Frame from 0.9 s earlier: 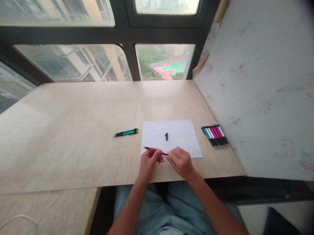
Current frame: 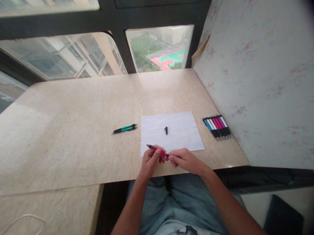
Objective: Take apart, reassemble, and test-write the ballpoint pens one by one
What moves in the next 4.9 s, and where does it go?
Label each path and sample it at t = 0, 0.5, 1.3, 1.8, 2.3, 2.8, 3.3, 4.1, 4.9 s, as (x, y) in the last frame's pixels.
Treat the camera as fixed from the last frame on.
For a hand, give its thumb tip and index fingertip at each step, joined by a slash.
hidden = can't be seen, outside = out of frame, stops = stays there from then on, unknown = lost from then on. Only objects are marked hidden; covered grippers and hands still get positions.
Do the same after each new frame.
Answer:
pink pen barrel: (156, 150) (152, 146) (154, 146) (153, 146) (155, 145) (154, 144) (153, 144) (153, 145) (150, 144)
black pen grip section: (168, 155) (167, 147) (167, 147) (165, 148) (166, 147) (166, 145) (166, 144) (166, 144) (175, 144)
left hand: (159, 150)/(164, 151) (156, 146)/(160, 146) (159, 147)/(162, 147) (157, 146)/(160, 146) (158, 145)/(162, 144) (158, 144)/(161, 143) (157, 145)/(161, 143) (157, 144)/(160, 143) (153, 144)/(156, 144)
right hand: (170, 158)/(172, 167) (168, 150)/(167, 149) (171, 147)/(171, 150) (169, 147)/(169, 148) (169, 145)/(169, 153) (170, 143)/(169, 147) (169, 146)/(167, 145) (170, 145)/(167, 146) (180, 142)/(180, 142)

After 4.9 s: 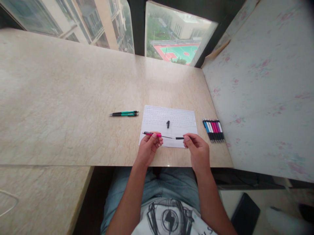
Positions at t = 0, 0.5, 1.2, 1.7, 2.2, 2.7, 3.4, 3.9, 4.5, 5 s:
black pen grip section: (180, 138) (176, 126) (170, 124) stops
thin ink refill: (167, 137) (166, 137) (165, 137) (167, 137) (167, 139) (168, 137) (167, 137) (169, 139) (179, 131) (172, 127)
small metal spring: hidden hidden hidden hidden (169, 140) (179, 137) (172, 125) (172, 125) (172, 125) hidden
right hand: (185, 138)/(183, 137) (177, 130)/(174, 126) (170, 139)/(167, 139) (172, 139)/(169, 139) (172, 141)/(169, 140) (182, 139)/(178, 137) (175, 125)/(173, 123) (177, 142)/(172, 142) (181, 138)/(179, 135) (176, 133)/(174, 132)

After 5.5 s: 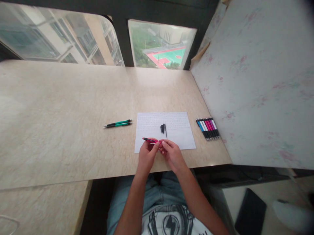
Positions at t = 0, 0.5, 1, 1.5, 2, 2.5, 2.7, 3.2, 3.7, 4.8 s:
pink pen barrel: (152, 141) (156, 141) (152, 139) (151, 140) (151, 140) (157, 140) (155, 139) (153, 139) (160, 139) (170, 129)
left hand: (159, 143)/(157, 142) (162, 143)/(159, 142) (157, 141)/(156, 140) (158, 143)/(157, 141) (158, 141)/(157, 141) (164, 144)/(161, 142) (162, 143)/(160, 141) (160, 142)/(158, 139) (164, 144)/(163, 141) (161, 147)/(163, 152)
right hand: (163, 142)/(161, 142) (165, 143)/(163, 142) (169, 141)/(168, 141) (169, 129)/(168, 130) (165, 141)/(163, 142) (165, 142)/(163, 143) (165, 143)/(164, 143) (164, 145)/(162, 143) (166, 146)/(163, 144) (173, 146)/(170, 156)

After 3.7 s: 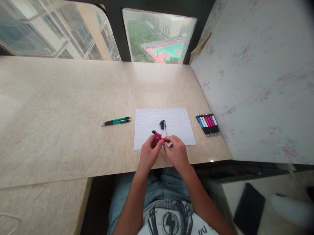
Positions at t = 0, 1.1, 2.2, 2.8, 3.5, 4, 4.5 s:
pink pen barrel: (158, 136) (169, 125) (169, 125) (169, 126) (153, 138) (146, 137) (146, 137)
left hand: (162, 141)/(162, 138) (160, 144)/(162, 148) (161, 142)/(162, 151) (154, 140)/(158, 142) (155, 140)/(156, 142) (147, 138)/(150, 139) (149, 139)/(151, 138)
right hand: (165, 143)/(162, 141) (171, 142)/(169, 153) (166, 144)/(167, 155) (170, 129)/(172, 128) (158, 146)/(157, 145) (169, 128)/(166, 124) (169, 127)/(167, 126)

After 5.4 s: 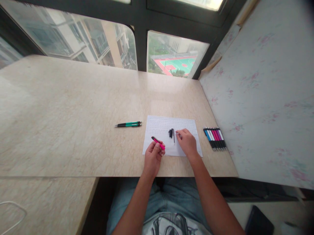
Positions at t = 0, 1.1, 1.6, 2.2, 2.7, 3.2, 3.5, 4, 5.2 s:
thin ink refill: (174, 136) (174, 136) (174, 136) (176, 135) (176, 143) (178, 151) (178, 149) (181, 149) (172, 146)
right hand: (178, 134)/(176, 133) (167, 147)/(166, 146) (168, 146)/(167, 146) (179, 141)/(179, 143) (184, 152)/(183, 149) (188, 155)/(186, 156) (187, 154)/(185, 154) (191, 153)/(189, 154) (184, 137)/(180, 136)

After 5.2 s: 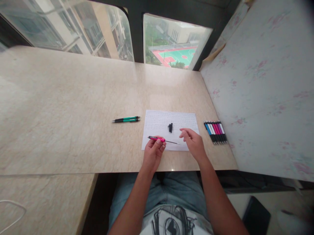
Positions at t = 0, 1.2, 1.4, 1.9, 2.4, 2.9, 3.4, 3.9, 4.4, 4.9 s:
black pen grip section: (172, 127) (172, 127) (172, 127) (172, 127) (172, 127) (172, 128) (187, 142) (187, 146) (182, 144) (173, 142)
small metal spring: hidden (183, 141) (182, 142) (178, 142) (173, 142) hidden hidden hidden hidden hidden
right hand: (183, 132)/(179, 131) (185, 141)/(186, 141) (185, 144)/(186, 144) (180, 144)/(181, 143) (172, 142)/(172, 135) (172, 133)/(172, 125) (190, 148)/(186, 143) (192, 150)/(189, 149) (187, 148)/(184, 145) (177, 145)/(174, 144)

